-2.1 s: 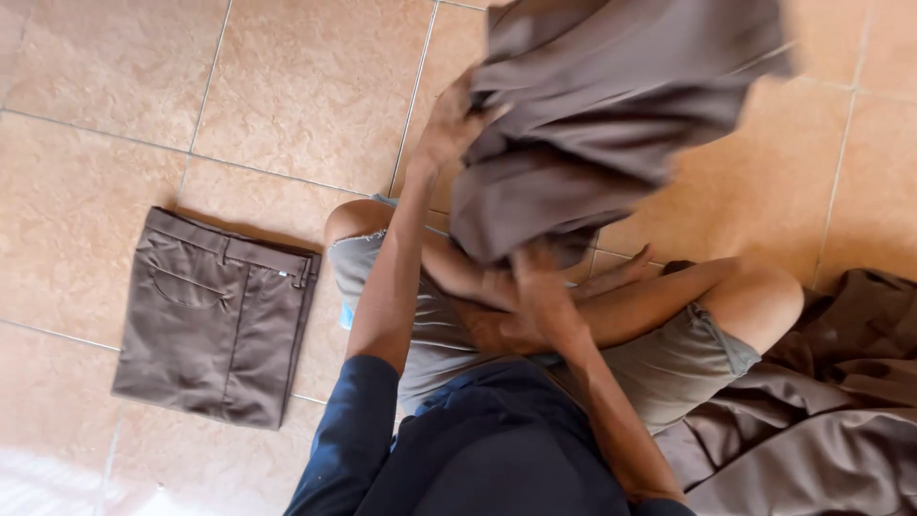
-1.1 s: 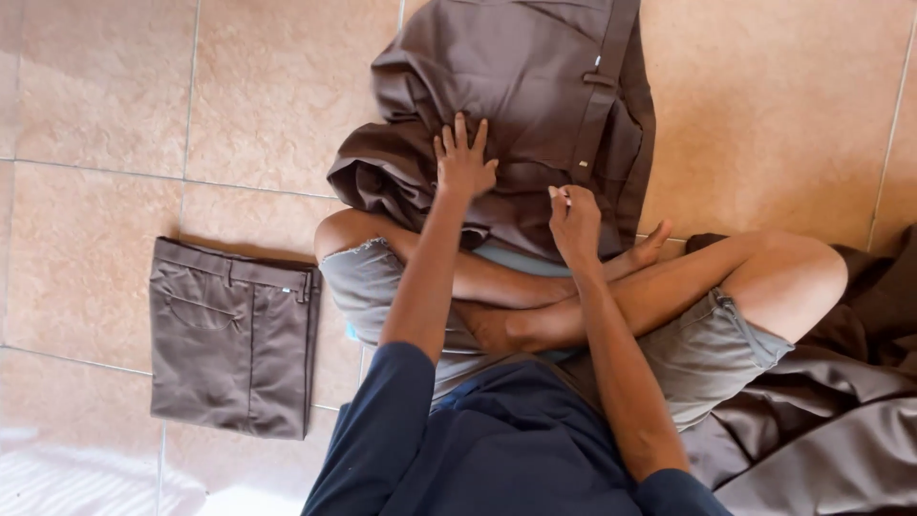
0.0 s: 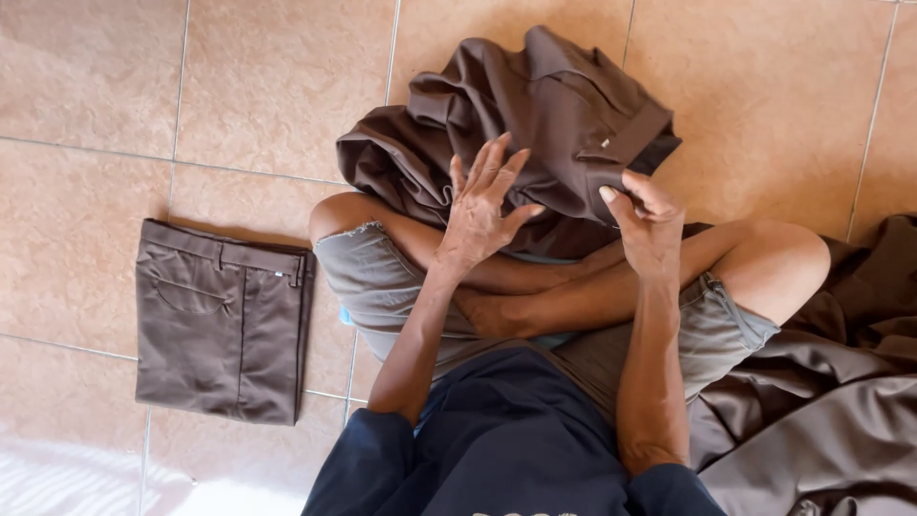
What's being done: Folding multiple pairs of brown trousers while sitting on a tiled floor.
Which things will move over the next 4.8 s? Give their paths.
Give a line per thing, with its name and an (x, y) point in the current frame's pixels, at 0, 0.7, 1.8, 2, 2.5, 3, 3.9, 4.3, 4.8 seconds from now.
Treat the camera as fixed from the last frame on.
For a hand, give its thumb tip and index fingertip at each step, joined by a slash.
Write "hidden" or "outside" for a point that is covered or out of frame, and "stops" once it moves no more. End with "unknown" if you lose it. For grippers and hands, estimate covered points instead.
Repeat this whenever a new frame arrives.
brown trousers: (516, 136) (496, 164) (519, 141) (509, 139) (501, 150) (569, 66) (587, 104) (587, 114) (584, 114)
left hand: (540, 214)/(524, 154) (422, 127)/(427, 140) (581, 175)/(600, 169) (581, 198)/(590, 163) (638, 149)/(650, 133) (393, 62)/(374, 49) (387, 154)/(385, 160) (383, 153)/(380, 154) (381, 155)/(377, 155)
right hand: (607, 197)/(610, 176) (602, 206)/(639, 187) (615, 196)/(617, 183) (603, 175)/(612, 159) (415, 217)/(434, 163) (672, 139)/(691, 146) (640, 146)/(633, 122) (640, 162)/(637, 149) (642, 152)/(637, 138)

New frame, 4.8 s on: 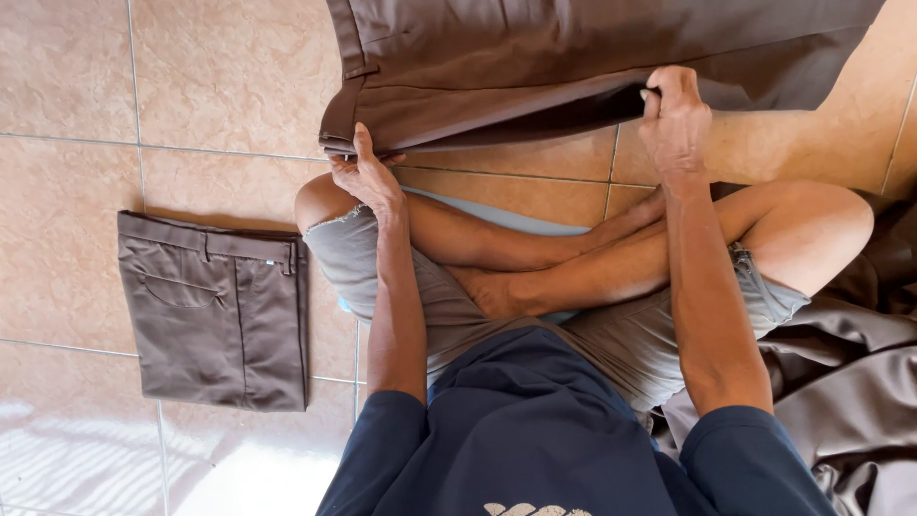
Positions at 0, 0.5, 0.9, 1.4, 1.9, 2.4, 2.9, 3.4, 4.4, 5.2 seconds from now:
brown trousers: (587, 60) (586, 63) (590, 64) (582, 67) (541, 64) (554, 49) (521, 40) (533, 91) (524, 128) (525, 123)
left hand: (354, 126)/(350, 124) (355, 126)/(351, 125) (357, 124)/(354, 126) (354, 120)/(339, 130) (274, 118)/(243, 132) (539, 129)/(548, 102) (434, 91)/(450, 68) (344, 77)/(338, 58) (327, 122)/(331, 117) (321, 121)/(322, 114)
right hand: (654, 100)/(650, 85) (641, 101)/(640, 75) (658, 84)/(655, 82) (623, 145)/(620, 123) (549, 160)/(553, 157) (570, 115)/(571, 106) (641, 90)/(644, 55) (769, 42)/(752, 39) (614, 196)/(621, 186) (620, 201)/(620, 179)

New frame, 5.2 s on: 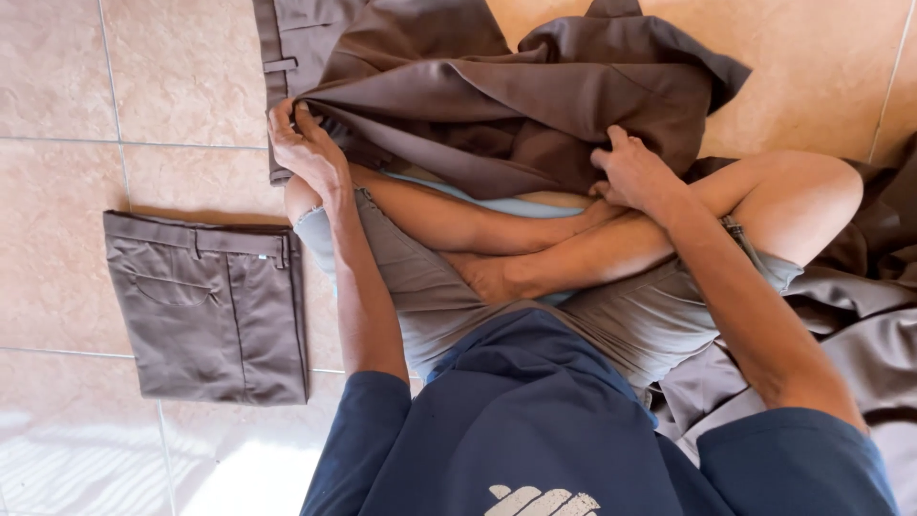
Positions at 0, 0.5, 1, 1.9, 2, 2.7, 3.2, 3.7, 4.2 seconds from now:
brown trousers: (502, 107) (481, 83) outside (464, 6) (461, 12) (452, 37) (458, 40) (440, 40) (460, 27)
left hand: (300, 111)/(301, 104) (306, 111)/(307, 101) outside (438, 101)/(433, 65) (438, 106)/(430, 72) (426, 90)/(386, 57) (443, 75)/(415, 42) (457, 99)/(416, 58) (472, 102)/(437, 43)
right hand: (601, 183)/(600, 161) (705, 81)/(707, 79) outside (597, 84)/(608, 62) (626, 66)/(654, 36) (615, 81)/(637, 71) (655, 57)/(677, 61) (640, 71)/(692, 38) (581, 45)/(589, 27)

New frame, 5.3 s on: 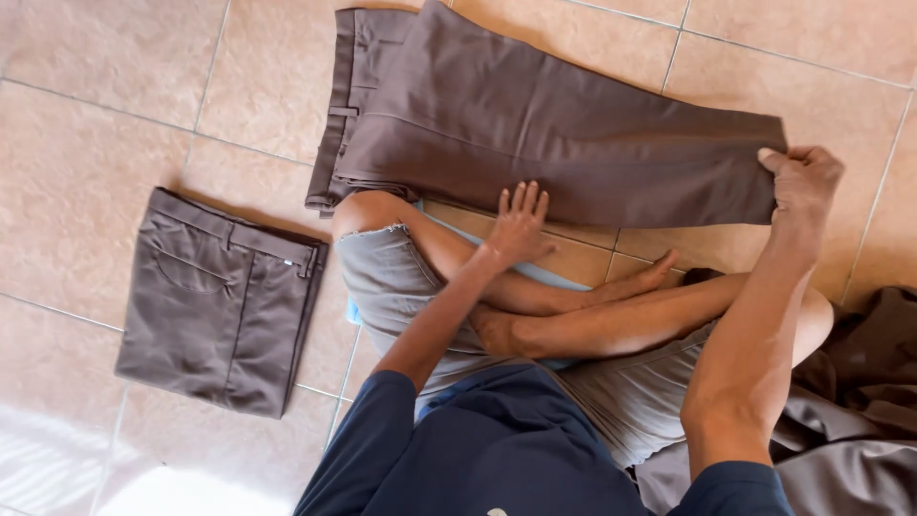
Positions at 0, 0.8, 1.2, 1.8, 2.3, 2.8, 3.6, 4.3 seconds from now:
brown trousers: (530, 132) (467, 123) (541, 141) (560, 143) (524, 140) (517, 141) (523, 132) (525, 135)
left hand: (555, 246)/(542, 192) (569, 262)/(572, 228) (573, 222)/(570, 207) (535, 207)/(518, 166) (505, 175)/(512, 174) (498, 181)/(491, 184) (505, 161)/(488, 153) (507, 168)/(498, 170)
right hand: (763, 154)/(777, 154) (602, 179)/(612, 182) (688, 185)/(723, 181) (622, 205)/(652, 188) (549, 187)/(547, 178) (677, 188)/(697, 190) (701, 202)/(704, 208) (701, 194)/(713, 200)

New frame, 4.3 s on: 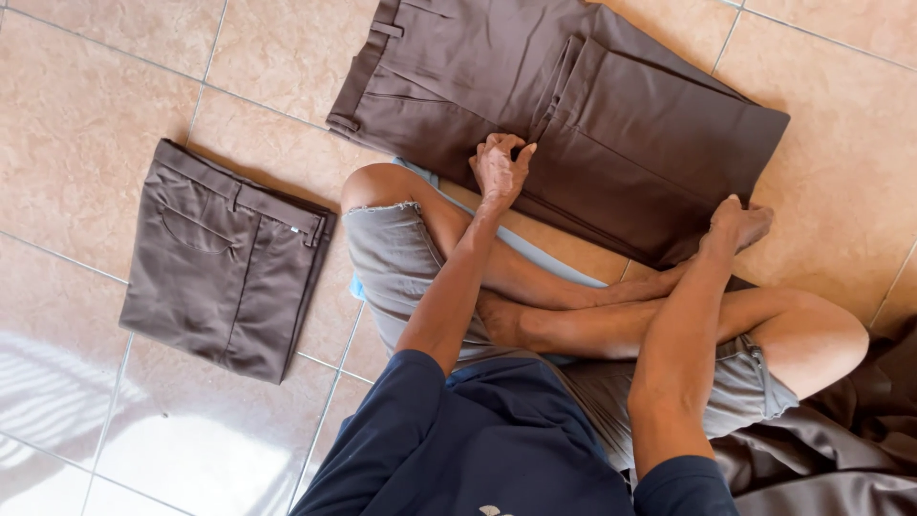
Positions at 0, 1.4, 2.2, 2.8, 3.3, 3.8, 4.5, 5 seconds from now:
brown trousers: (559, 115) (576, 118) (549, 88) (592, 114) (611, 123) (613, 117) (615, 109) (618, 120)
left hand: (533, 148)/(523, 149) (577, 190)/(580, 176) (573, 246)/(567, 244) (517, 139)/(498, 132) (533, 118)/(514, 87) unknown
right hand: (737, 198)/(748, 205) (834, 94)/(855, 83) (629, 159)/(644, 168) (615, 164)/(659, 146) (618, 171)/(667, 152) (657, 176)/(664, 173) (623, 183)/(630, 200) (622, 186)/(631, 196)

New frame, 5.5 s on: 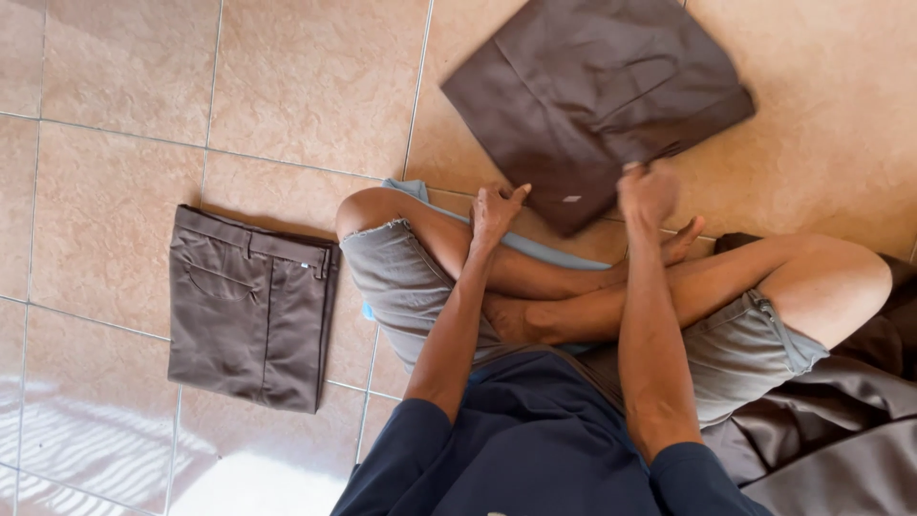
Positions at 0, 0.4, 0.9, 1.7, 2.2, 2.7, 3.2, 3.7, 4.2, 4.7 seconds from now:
brown trousers: (595, 103) (641, 71) (631, 92) (619, 98) (614, 98) (612, 98) (534, 95) (530, 92) (529, 72) (534, 77)
left hand: (525, 185)/(510, 195) (488, 173)/(486, 173) (471, 166)/(461, 156) (480, 104)/(470, 109) (472, 108)/(469, 114) (549, 169)/(513, 166) (464, 130)/(428, 107) (501, 132)/(450, 98) (479, 73)/(439, 42) (444, 104)/(411, 92)
right hand: (635, 165)/(649, 172) (532, 173)/(540, 138) (579, 223)/(584, 222) (595, 252)/(600, 217) (595, 247)/(599, 213) (595, 241)/(595, 218) (633, 150)/(659, 151) (564, 130)/(594, 90) (560, 127)/(590, 91) (579, 120)/(603, 86)

